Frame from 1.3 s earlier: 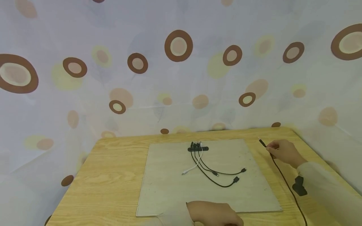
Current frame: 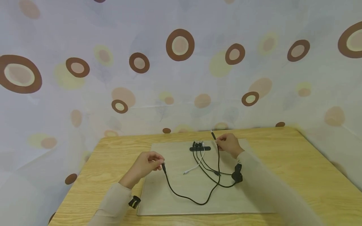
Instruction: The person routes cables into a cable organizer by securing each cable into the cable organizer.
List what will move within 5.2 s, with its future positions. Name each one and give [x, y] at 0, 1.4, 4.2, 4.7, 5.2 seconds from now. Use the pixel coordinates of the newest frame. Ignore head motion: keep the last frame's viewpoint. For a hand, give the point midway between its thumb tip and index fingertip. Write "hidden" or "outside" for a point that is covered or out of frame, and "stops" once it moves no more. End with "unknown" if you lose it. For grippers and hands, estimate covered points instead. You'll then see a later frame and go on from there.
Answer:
long black USB cable: [203, 203] [198, 206] [202, 208] [199, 204] [190, 194]
left hand: [169, 159] [169, 158] [174, 160] [174, 154] [175, 144]
right hand: [219, 139] [211, 146] unknown

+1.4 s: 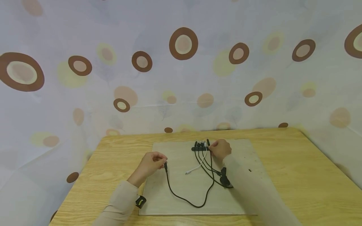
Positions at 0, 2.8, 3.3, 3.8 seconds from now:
long black USB cable: [200, 207] [204, 208] [200, 204] [192, 195]
left hand: [171, 158] [176, 160] [176, 154] [177, 144]

